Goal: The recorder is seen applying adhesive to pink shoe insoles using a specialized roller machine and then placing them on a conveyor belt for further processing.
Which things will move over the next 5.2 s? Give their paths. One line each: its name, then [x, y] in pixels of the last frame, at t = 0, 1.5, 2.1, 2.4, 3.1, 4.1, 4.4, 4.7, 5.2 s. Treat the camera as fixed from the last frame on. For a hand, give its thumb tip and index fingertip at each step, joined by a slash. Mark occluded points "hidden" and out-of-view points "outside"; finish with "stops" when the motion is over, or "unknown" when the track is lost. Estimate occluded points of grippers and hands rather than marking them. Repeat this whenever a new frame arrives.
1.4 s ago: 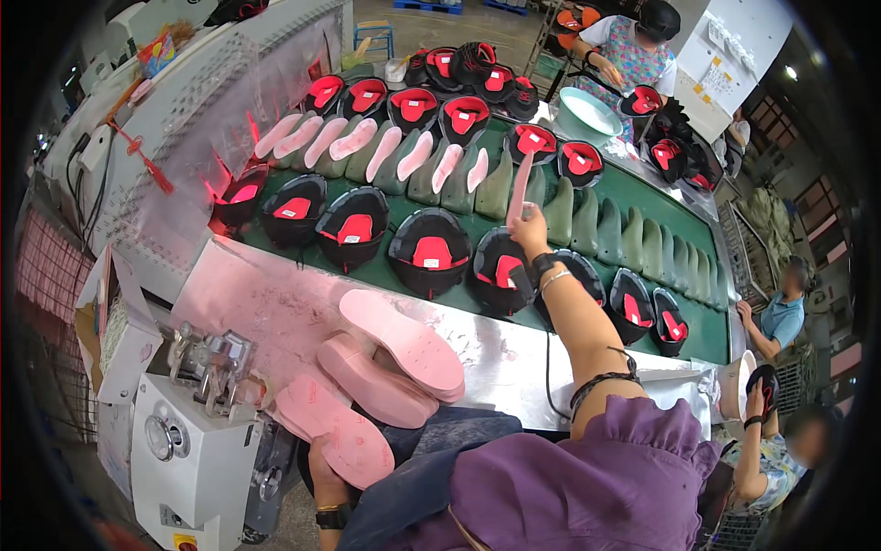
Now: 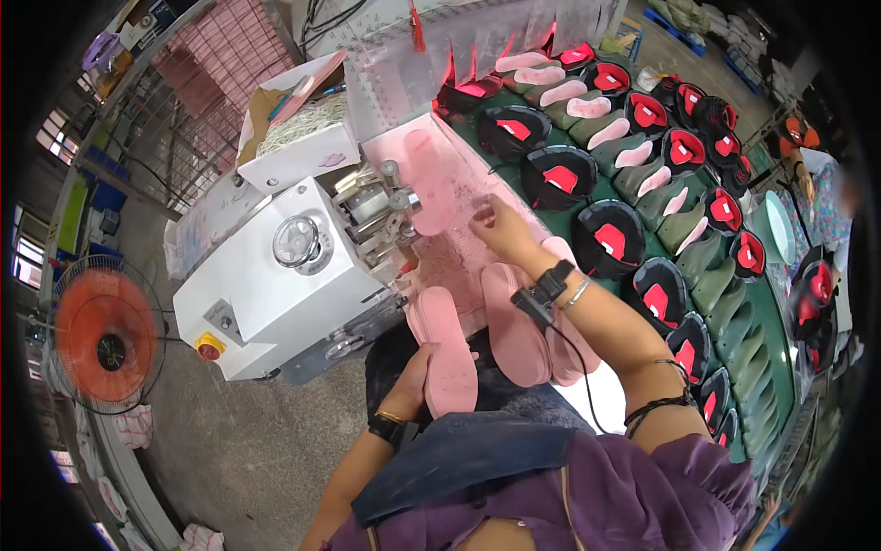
stack of pink insoles: [445, 351] [443, 352] [441, 352] [448, 360] [451, 357] [470, 358] [463, 355] [457, 368] [453, 371]
pink insole: [429, 182] [711, 244] stops
pink insole: hidden hidden [474, 292] [448, 254] [438, 236] [719, 291] [720, 275] stops
pink insole: hidden hidden hidden hidden hidden hidden hidden [514, 328] [459, 224]
left hand: [441, 348]/[466, 347] [430, 343]/[451, 348] [437, 342]/[458, 339] [443, 351]/[467, 349] [447, 352]/[464, 351] [461, 359]/[472, 355] [449, 378]/[459, 367] [461, 356]/[473, 351] [448, 365]/[475, 364]
right hand: [473, 225]/[478, 209] [667, 242]/[670, 234] [485, 287]/[487, 279] [460, 239]/[465, 237] [456, 229]/[467, 232] [710, 306]/[717, 297] [593, 267]/[588, 262] [496, 307]/[499, 293] [469, 254]/[476, 235]

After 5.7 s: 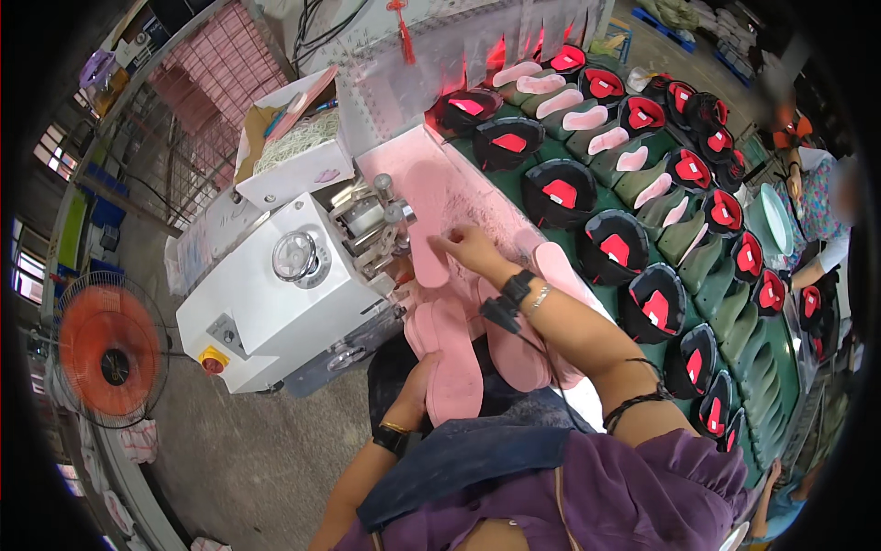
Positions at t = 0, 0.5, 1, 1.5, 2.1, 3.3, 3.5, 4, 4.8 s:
stack of pink insoles: [447, 358] [441, 358] [453, 351] [453, 352] [447, 369] [456, 369] [462, 368] [466, 371] [458, 380]
pink insole: [428, 225] [578, 161] [720, 277] [718, 256] stops
pink insole: hidden hidden hidden [476, 330] [447, 244] [685, 218] [735, 299] [744, 291] [744, 291]
left hand: [439, 354]/[455, 353] [429, 361]/[439, 361] [445, 352]/[462, 350] [448, 344]/[463, 336] [439, 360]/[466, 357] [449, 358]/[466, 362] [452, 357]/[470, 362] [453, 370]/[468, 369] [447, 365]/[478, 373]
right hand: [439, 238]/[451, 241] [535, 195]/[535, 198] [708, 285]/[713, 281] [475, 327]/[475, 320] [460, 238]/[463, 223] [649, 235]/[649, 238] [706, 301]/[713, 297] [624, 281]/[626, 272] [473, 256]/[480, 248]

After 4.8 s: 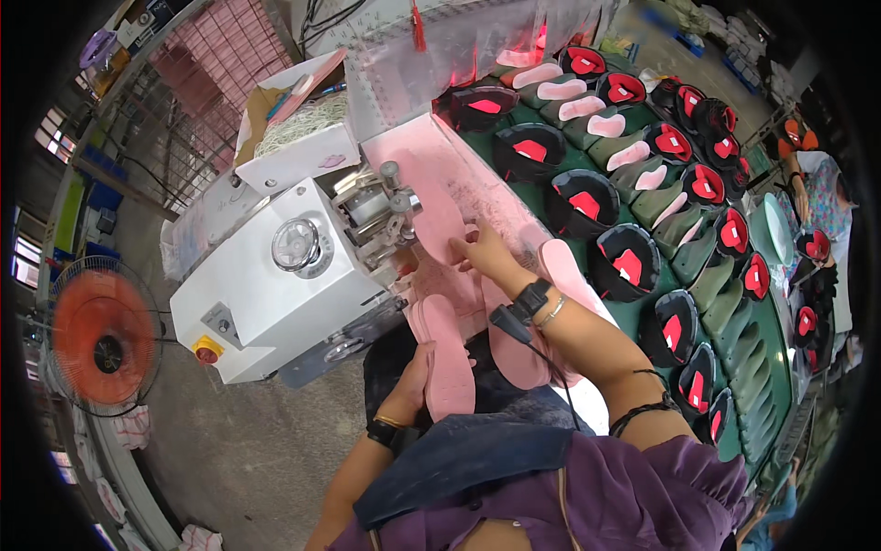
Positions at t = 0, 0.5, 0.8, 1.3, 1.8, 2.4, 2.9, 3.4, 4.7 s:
stack of pink insoles: [445, 357] [448, 356] [449, 358] [457, 355] [449, 359] [450, 368] [460, 368] [463, 371] [477, 361]
pink insole: [434, 209] [438, 228] [469, 161] [718, 277] [730, 279] stops
pink insole: hidden hidden hidden hidden hidden [479, 285] [459, 195] [443, 211] [739, 312]
left hand: [433, 342]/[464, 349] [438, 343]/[466, 349] [441, 346]/[470, 353] [448, 344]/[473, 353] [444, 355]/[458, 354] [449, 356]/[468, 355] [457, 361]/[466, 361] [459, 369]/[467, 367] [461, 379]/[469, 369]
right hand: [455, 237]/[461, 229] [456, 233]/[469, 235] [442, 196]/[450, 209] [693, 289]/[697, 287] [645, 248]/[647, 244] [485, 271]/[488, 258] [495, 247]/[497, 231] [448, 220]/[458, 225] [572, 324]/[571, 321]

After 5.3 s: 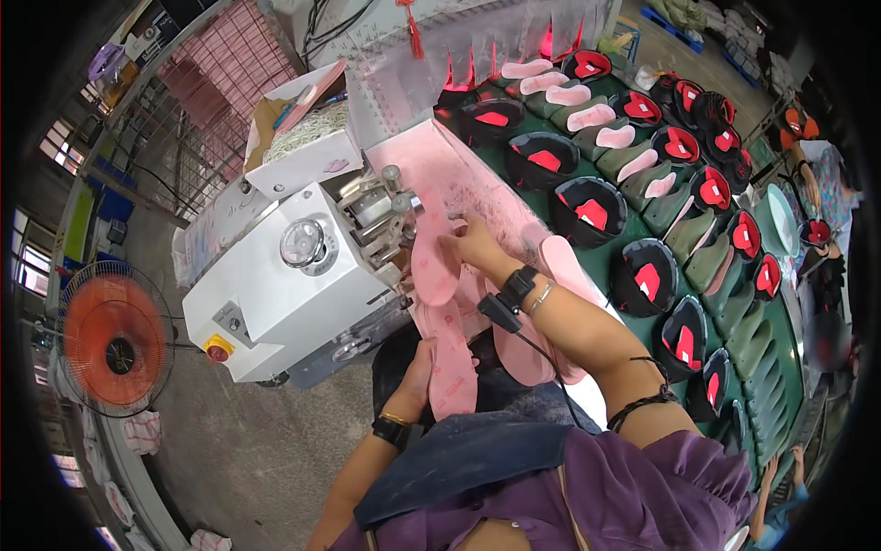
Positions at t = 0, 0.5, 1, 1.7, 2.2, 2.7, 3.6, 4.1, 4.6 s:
pink insole: [434, 248] [448, 243] [522, 162] [746, 300] [779, 293] stops
pink insole: hidden hidden hidden hidden hidden [451, 334] [457, 194] [470, 168] [730, 273]
left hand: [437, 340]/[466, 345] [441, 341]/[468, 343] [443, 346]/[461, 347] [447, 344]/[466, 342] [449, 346]/[465, 344] [448, 329]/[463, 326] [454, 346]/[479, 350] [457, 356]/[474, 359] [455, 352]/[468, 352]
right hand: [444, 236]/[453, 222] [468, 228]/[479, 226] [467, 187]/[470, 198] [725, 307]/[726, 305] [689, 254]/[695, 250] [481, 324]/[480, 314] [499, 228]/[508, 213] [456, 196]/[463, 203] [714, 298]/[722, 297]

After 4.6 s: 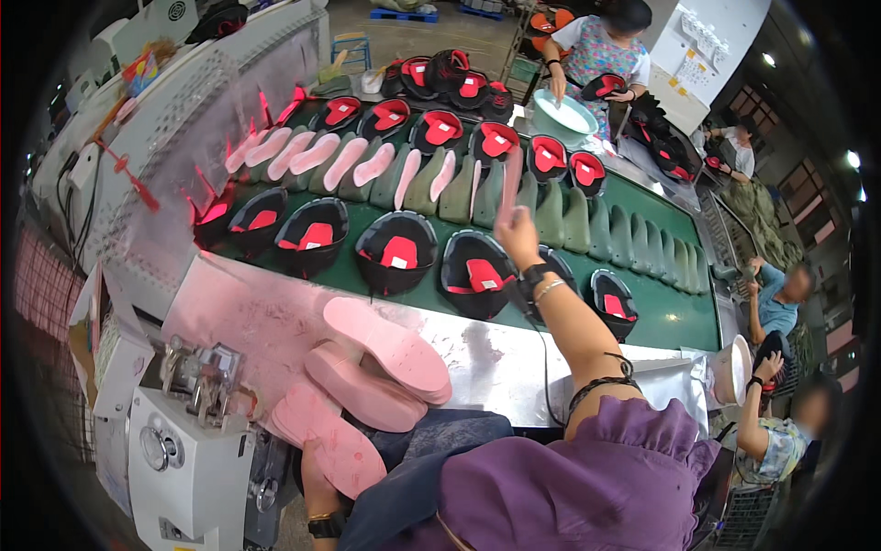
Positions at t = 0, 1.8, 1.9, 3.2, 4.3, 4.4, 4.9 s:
stack of pink insoles: [328, 438] [347, 447] [347, 447] [344, 446] [352, 454] [356, 452] [363, 449]
pink insole: [509, 189] hidden hidden [525, 199] stops
pink insole: hidden [268, 361] [260, 358] [562, 204] stops
left hand: [320, 435]/[332, 427] [327, 438]/[342, 427] [328, 438]/[342, 427] [333, 456]/[342, 444] [334, 446]/[354, 436] [336, 445]/[353, 435] [352, 449]/[364, 440]
right hand: [507, 221]/[516, 214] [279, 341]/[285, 326] [274, 345]/[282, 333] [501, 228]/[501, 221] [280, 344]/[277, 330] [291, 341]/[285, 326] [258, 344]/[273, 341]

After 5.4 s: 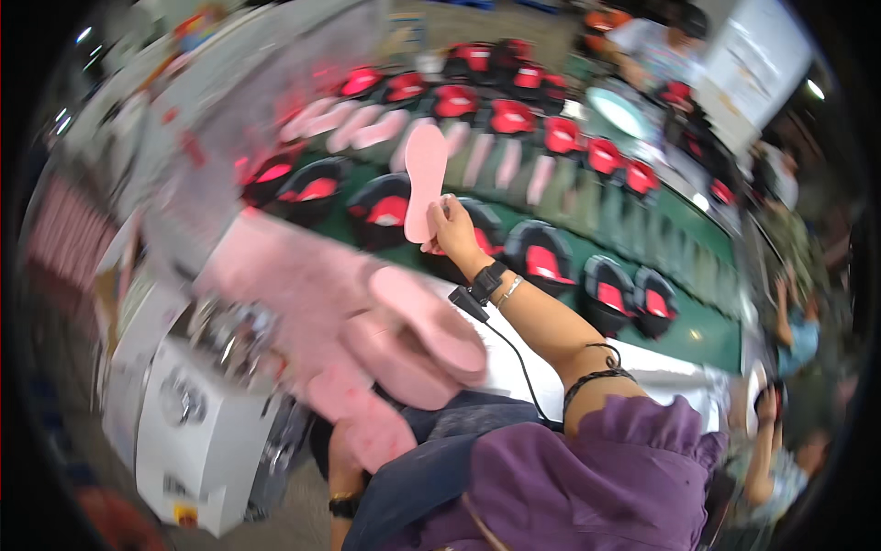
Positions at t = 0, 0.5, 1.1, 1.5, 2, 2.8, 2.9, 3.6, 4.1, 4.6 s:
stack of pink insoles: [361, 416] [373, 401] [355, 410] [365, 426] [376, 415] [378, 407] [370, 417] [379, 413] [372, 424] [383, 431]
pink insole: [423, 182] [616, 214] hidden hidden hidden hidden hidden [610, 203] hidden hidden
pink insole: hidden hidden [355, 371] [280, 347] [288, 336] [501, 180] [560, 198] [633, 212] hidden hidden
pink insole: hidden hidden hidden hidden hidden hidden hidden hidden [359, 351] [292, 289]
left hand: [362, 428]/[367, 422] [359, 406]/[371, 396] [350, 400]/[365, 389] [343, 414]/[373, 405] [357, 406]/[380, 400] [361, 418]/[372, 412] [359, 419]/[371, 413] [369, 414]/[380, 406] [346, 409]/[377, 395] [359, 420]/[391, 407]
right hand: [432, 208]/[433, 210] [612, 228]/[615, 221] [365, 360]/[367, 352] [306, 319]/[312, 306] [325, 295]/[331, 286] [494, 191]/[502, 196] [556, 212]/[564, 212] [482, 258]/[478, 254] [367, 344]/[368, 328] [337, 313]/[335, 295]

